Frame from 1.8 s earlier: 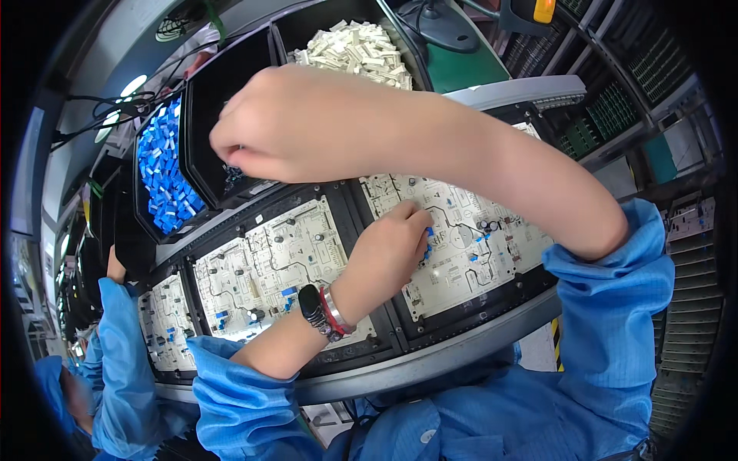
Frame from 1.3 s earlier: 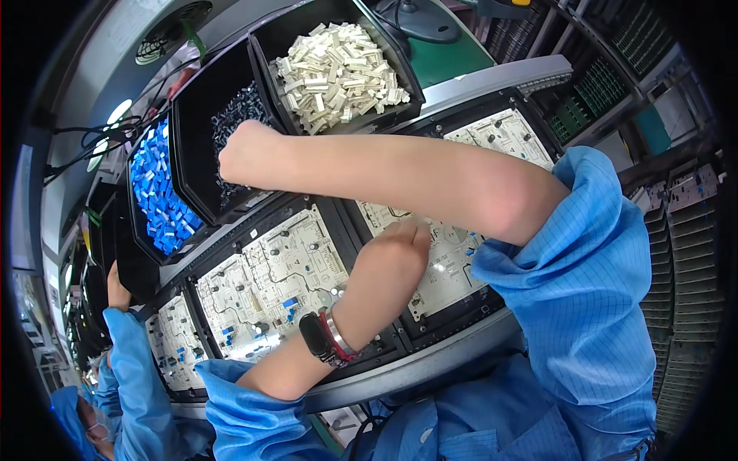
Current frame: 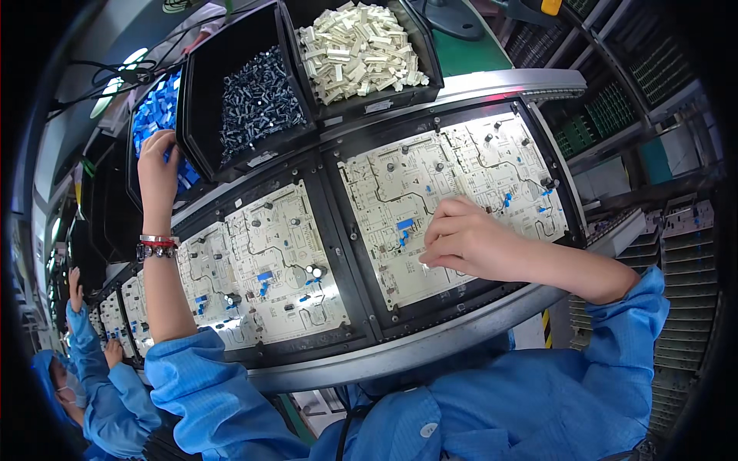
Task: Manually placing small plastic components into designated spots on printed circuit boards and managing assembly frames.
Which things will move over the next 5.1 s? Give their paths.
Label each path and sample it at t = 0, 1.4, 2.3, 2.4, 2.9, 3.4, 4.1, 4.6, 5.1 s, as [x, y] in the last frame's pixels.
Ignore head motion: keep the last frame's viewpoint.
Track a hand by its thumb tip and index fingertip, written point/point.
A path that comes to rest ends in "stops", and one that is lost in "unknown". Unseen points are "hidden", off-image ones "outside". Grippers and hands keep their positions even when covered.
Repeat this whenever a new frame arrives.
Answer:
blue box capacitor: hidden [498, 185] [488, 192] [487, 194] [481, 198] stops
small white plastic connector: hidden [363, 131] hidden hidden hidden hidden hidden [360, 124] [387, 50]
small white plastic connector: hidden hidden [521, 120] [525, 134] [517, 150] [517, 159] [514, 157] hidden hidden
left hand: [174, 148]/[172, 134] [495, 187]/[500, 181] [490, 194]/[490, 191] [484, 198]/[488, 193] [445, 163]/[459, 127] [361, 176]/[371, 162] [353, 224]/[359, 213] [361, 135]/[362, 117] [378, 64]/[379, 45]
right hand: [434, 268]/[429, 263] [399, 52]/[392, 53] [530, 120]/[521, 107] [537, 141]/[528, 132] [537, 174]/[523, 154] [535, 178]/[526, 164] [530, 180]/[526, 167] [443, 162]/[439, 151] [405, 131]/[400, 123]

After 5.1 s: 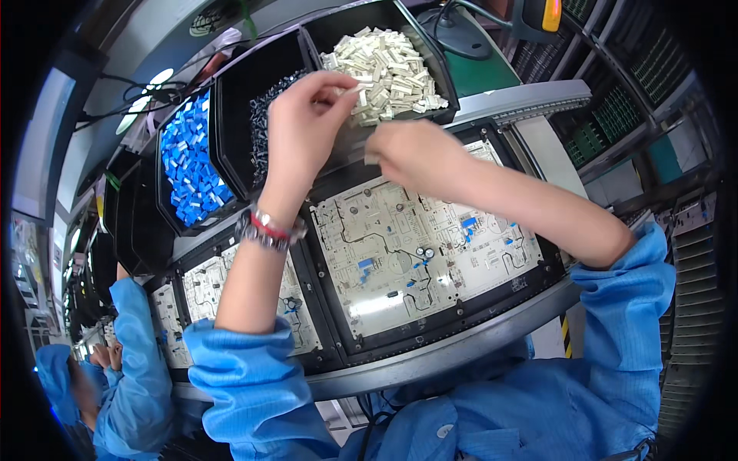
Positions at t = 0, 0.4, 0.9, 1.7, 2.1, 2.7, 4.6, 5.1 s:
left hand: [353, 101]/[353, 82] [249, 117]/[257, 89] [216, 172]/[210, 153] [217, 162]/[213, 154] [219, 158]/[215, 151] [221, 163]/[217, 157] [262, 119]/[237, 97] [265, 114]/[246, 102]
right hand: [386, 161]/[382, 153] [337, 112]/[331, 107] [319, 149]/[321, 152] [450, 206]/[442, 199] [497, 256]/[494, 254] [493, 259]/[495, 257] [540, 132]/[539, 140] unknown

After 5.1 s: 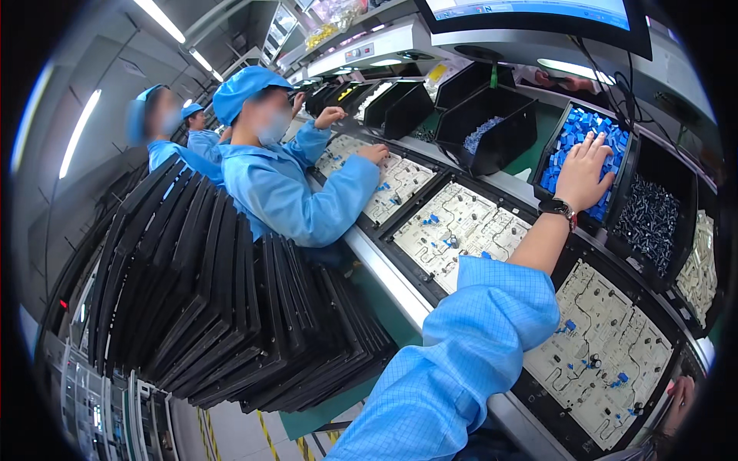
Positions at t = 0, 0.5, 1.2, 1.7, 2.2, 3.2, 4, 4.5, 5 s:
left hand: [611, 176]/[608, 154] [615, 178]/[611, 142] [620, 185]/[621, 151] [623, 184]/[619, 150] [625, 188]/[626, 162] [631, 194]/[632, 164] [636, 197]/[637, 169] stops

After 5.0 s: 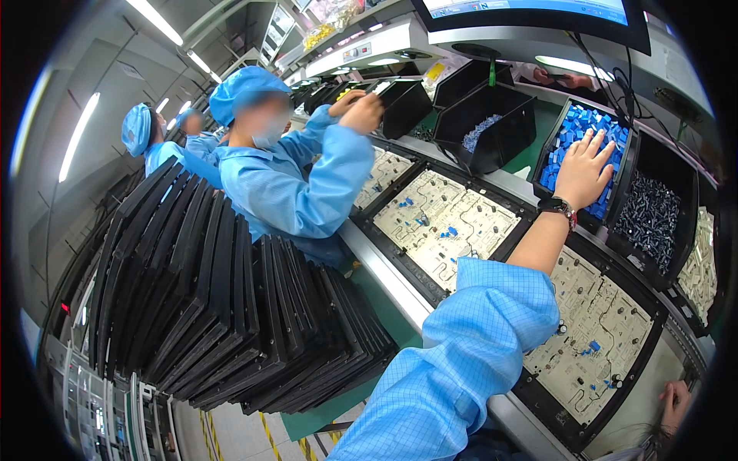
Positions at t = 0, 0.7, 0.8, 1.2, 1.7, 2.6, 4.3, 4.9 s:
black board carrier frame: hidden hidden hidden hidden hidden [138, 248] [131, 292] [133, 292]

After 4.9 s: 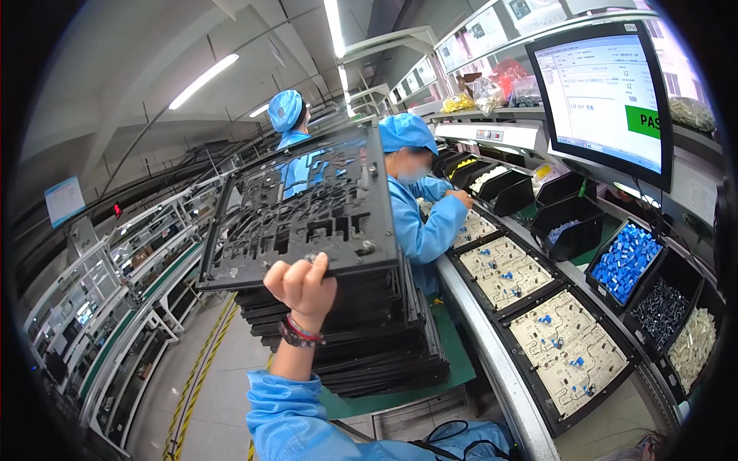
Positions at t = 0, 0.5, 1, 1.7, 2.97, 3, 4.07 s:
black board carrier frame: [300, 207] [420, 235] [601, 421] hidden hidden hidden hidden
left hand: [318, 262]/[322, 257] [444, 352]/[448, 360] outside [593, 458]/[607, 450] [591, 440]/[599, 439] [592, 440]/[599, 439] [585, 446]/[615, 415]

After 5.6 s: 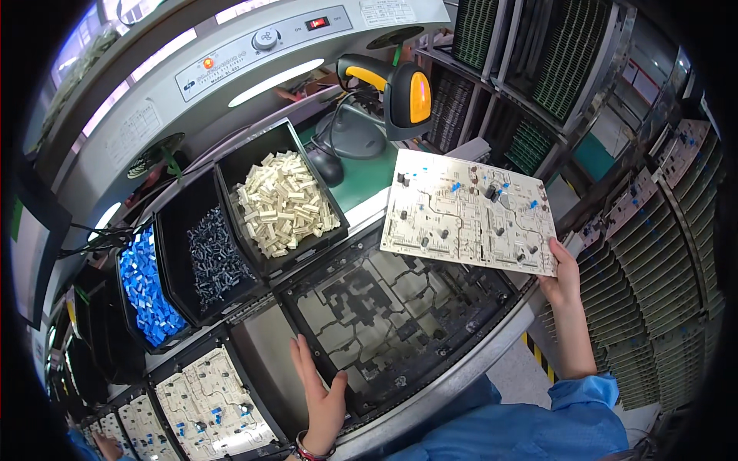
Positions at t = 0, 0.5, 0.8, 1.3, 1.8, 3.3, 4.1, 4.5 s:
black board carrier frame: [392, 313] [395, 324] [358, 340] stops
white printed circuit board: [470, 213] [483, 219] [450, 276] [429, 351] [391, 296] [364, 321] stops
left hand: [342, 376]/[301, 336] [347, 374]/[302, 331] [426, 371]/[413, 331] [365, 350]/[374, 316] [266, 373]/[254, 340] [337, 416]/[337, 392] [387, 303]/[373, 263] [381, 306]/[368, 264]
right hand: [552, 238]/[538, 232] [559, 251]/[546, 242] [495, 364]/[504, 319] [541, 270]/[516, 254] [491, 275]/[486, 257] [425, 364]/[411, 362] [403, 224]/[406, 221] [399, 251]/[397, 240]

